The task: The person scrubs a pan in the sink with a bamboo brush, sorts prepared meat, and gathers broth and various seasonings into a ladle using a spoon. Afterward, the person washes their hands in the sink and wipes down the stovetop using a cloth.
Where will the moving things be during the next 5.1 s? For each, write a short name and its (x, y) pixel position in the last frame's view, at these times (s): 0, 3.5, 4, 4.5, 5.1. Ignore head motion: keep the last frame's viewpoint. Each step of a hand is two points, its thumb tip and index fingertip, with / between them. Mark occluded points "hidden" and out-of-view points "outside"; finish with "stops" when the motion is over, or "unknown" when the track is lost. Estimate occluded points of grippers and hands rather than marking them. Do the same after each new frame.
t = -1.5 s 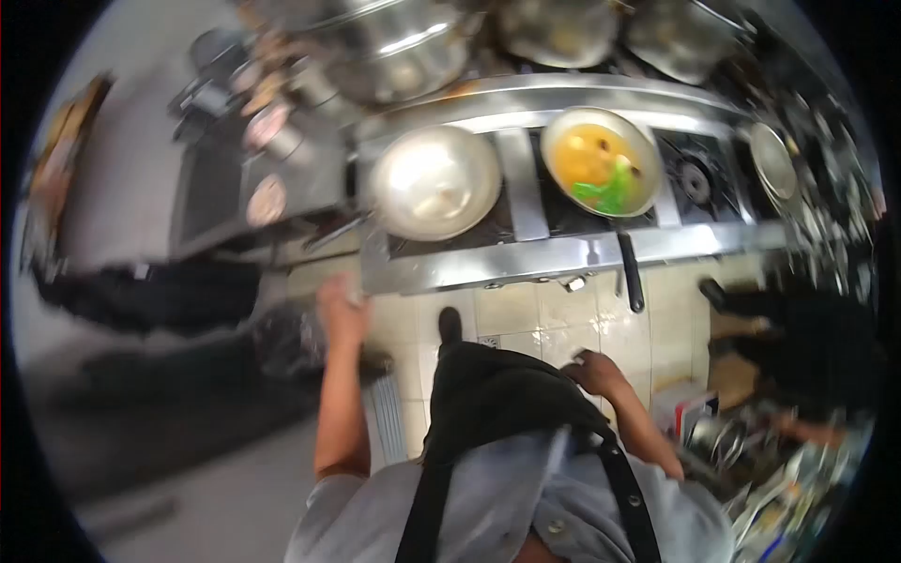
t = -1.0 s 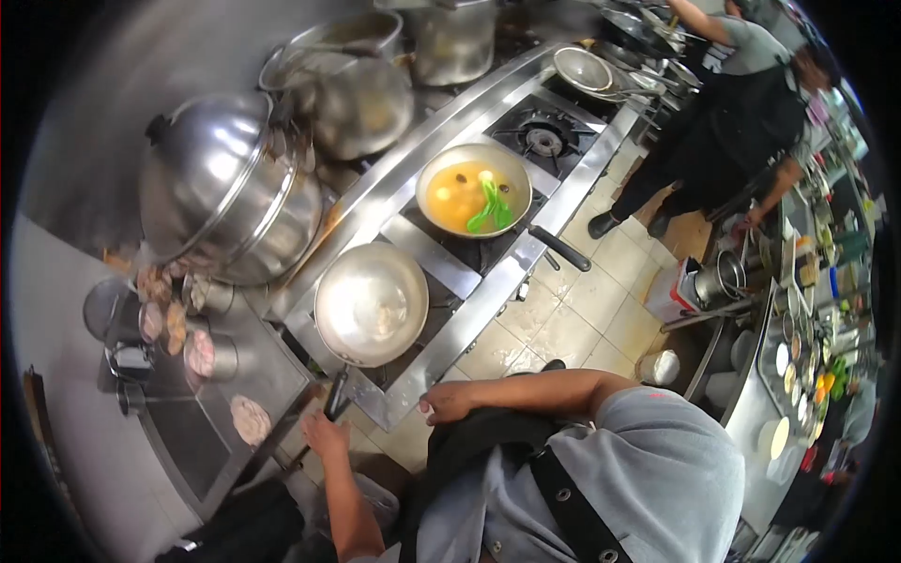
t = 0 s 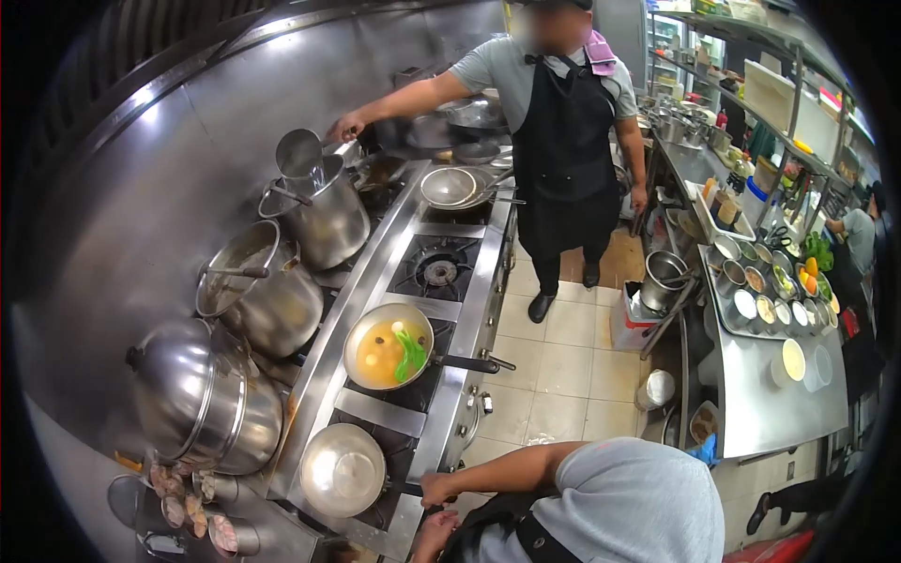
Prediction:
empty steel frying pan with black handle: (343, 470) (429, 250) stops
beige wiping cloth: (262, 551) (262, 551) (262, 551) (262, 551) (216, 549)

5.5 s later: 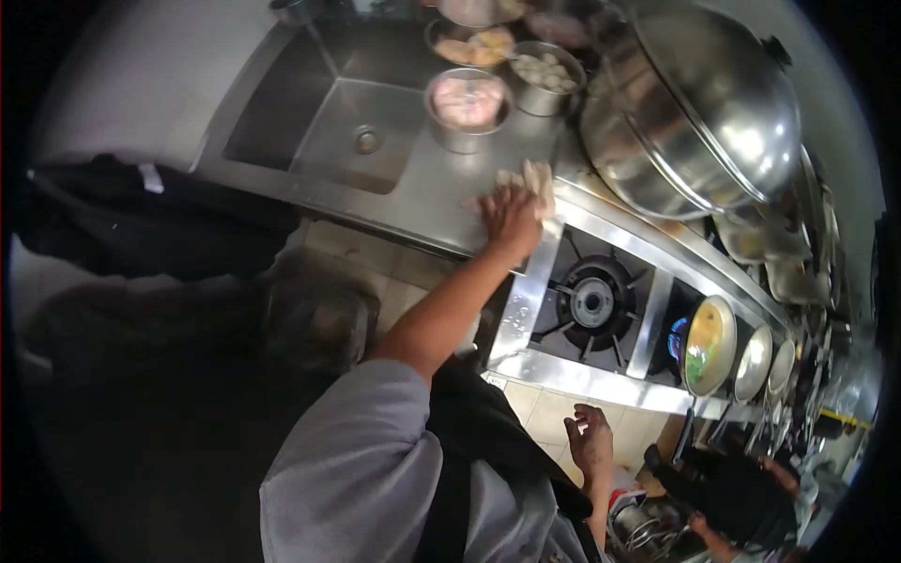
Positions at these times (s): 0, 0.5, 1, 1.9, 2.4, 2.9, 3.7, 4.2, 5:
beige wiping cloth: (524, 189) (310, 189) (214, 101) (356, 22) (359, 18) (328, 5) (335, 7) (336, 52) (365, 154)
left hand: (533, 214)/(535, 197) (322, 197)/(312, 183) (222, 117)/(213, 118) (359, 26)/(359, 20) (356, 25)/(362, 23) (341, 29)/(354, 28) (341, 18)/(350, 17) (342, 64)/(357, 41) (360, 155)/(364, 158)
right hand: (569, 419)/(581, 405) (571, 360)/(577, 344) (442, 228)/(451, 221) (351, 106)/(363, 100) (349, 47)/(367, 31) (322, 18)/(337, 4) (343, 27)/(350, 28) (329, 67)/(330, 68) (378, 152)/(382, 144)

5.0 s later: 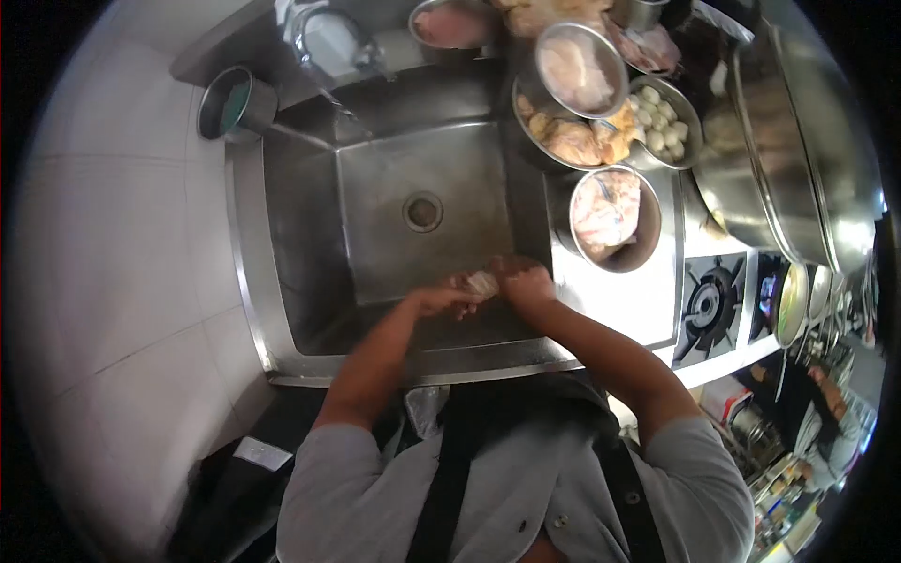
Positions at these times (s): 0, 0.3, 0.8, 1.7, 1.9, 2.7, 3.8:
beige wiping cloth: (483, 284) (510, 297) (510, 299) (517, 282) (512, 296) (507, 291) (332, 384)
round metal sink strainer: (422, 211) (422, 211) (418, 210) (468, 421) (451, 413) (417, 209) (422, 213)
left hand: (474, 285)/(473, 279) (423, 239)/(422, 224) (433, 222)/(428, 215) (472, 422)/(473, 420) (450, 427)/(449, 425) (438, 213)/(426, 205) (440, 421)/(434, 418)
right hand: (503, 284)/(498, 267) (524, 295)/(514, 272) (525, 303)/(510, 274) (525, 290)/(516, 267) (520, 301)/(510, 279) (517, 297)/(511, 271) (354, 388)/(341, 385)

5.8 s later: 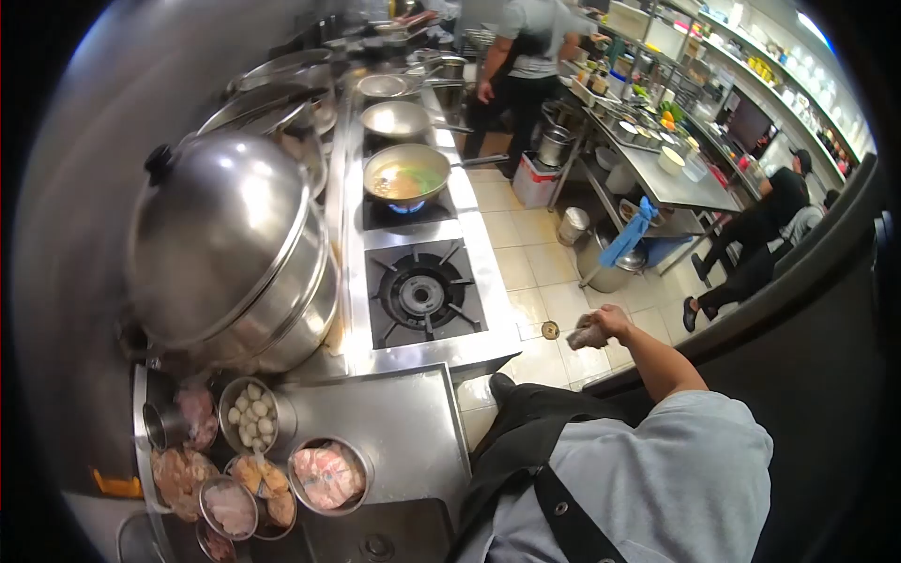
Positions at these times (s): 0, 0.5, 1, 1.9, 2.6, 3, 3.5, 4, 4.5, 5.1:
beige wiping cloth: hidden (505, 298) (446, 220) (449, 219) (355, 321) (439, 350) (406, 348) (386, 347) (361, 348) (505, 247)

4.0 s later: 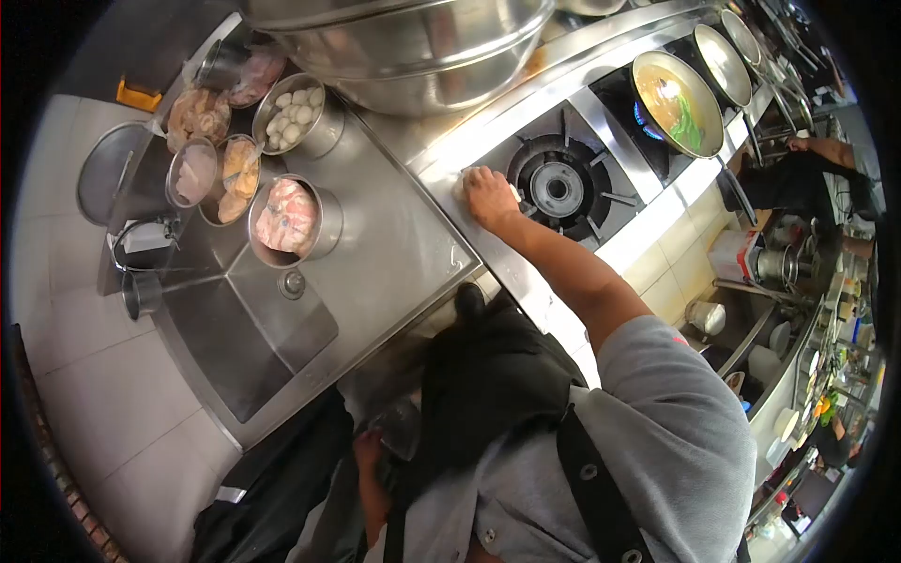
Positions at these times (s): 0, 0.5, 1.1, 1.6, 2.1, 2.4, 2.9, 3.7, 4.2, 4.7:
beige wiping cloth: (470, 186) (447, 162) (664, 267) (649, 247) (670, 213) (767, 199) (688, 236) (785, 138) (763, 179) (724, 264)
left hand: (380, 429)/(379, 430) (381, 435)/(380, 434) (374, 389)/(370, 384) (412, 347)/(402, 331) (565, 339)/(546, 326) (572, 344)/(552, 329) (575, 356)/(556, 339) (652, 359)/(647, 366) (672, 354)/(666, 359) (708, 281)/(697, 268)
right hand: (476, 195)/(474, 180) (464, 182)/(459, 172) (650, 271)/(652, 266) (640, 264)/(638, 247) (676, 224)/(670, 215) (737, 189)/(735, 185) (682, 228)/(685, 222) (761, 137)/(762, 132) (747, 184)/(743, 177) (708, 270)/(705, 257)

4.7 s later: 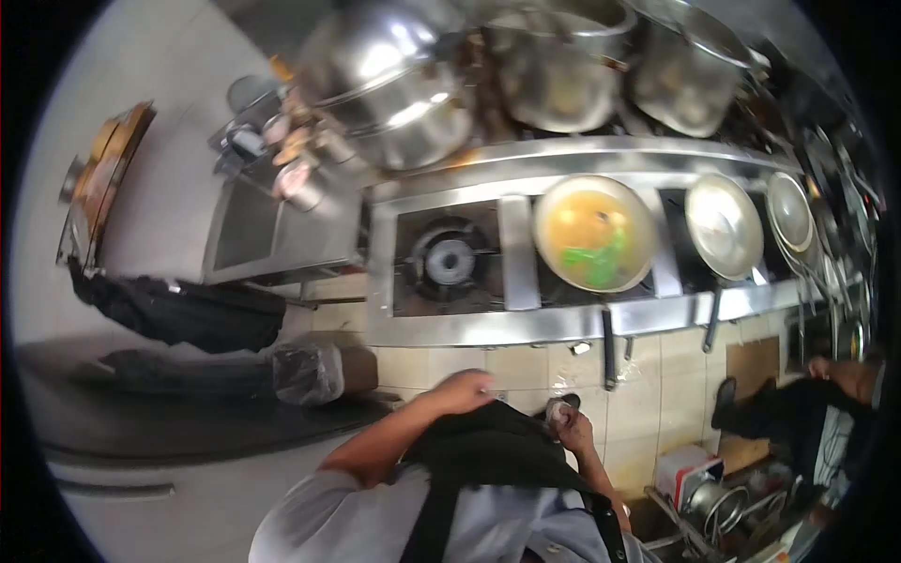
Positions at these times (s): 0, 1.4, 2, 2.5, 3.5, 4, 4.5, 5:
beige wiping cloth: (559, 415) hidden hidden hidden (321, 238) stops
left hand: (492, 395)/(494, 379) (378, 364)/(392, 335) outside outside outside outside outside (494, 458)/(505, 451)
right hand: (553, 419)/(565, 409) (501, 547)/(499, 549) outside outside outside outside (507, 555)/outside (485, 533)/(485, 542)

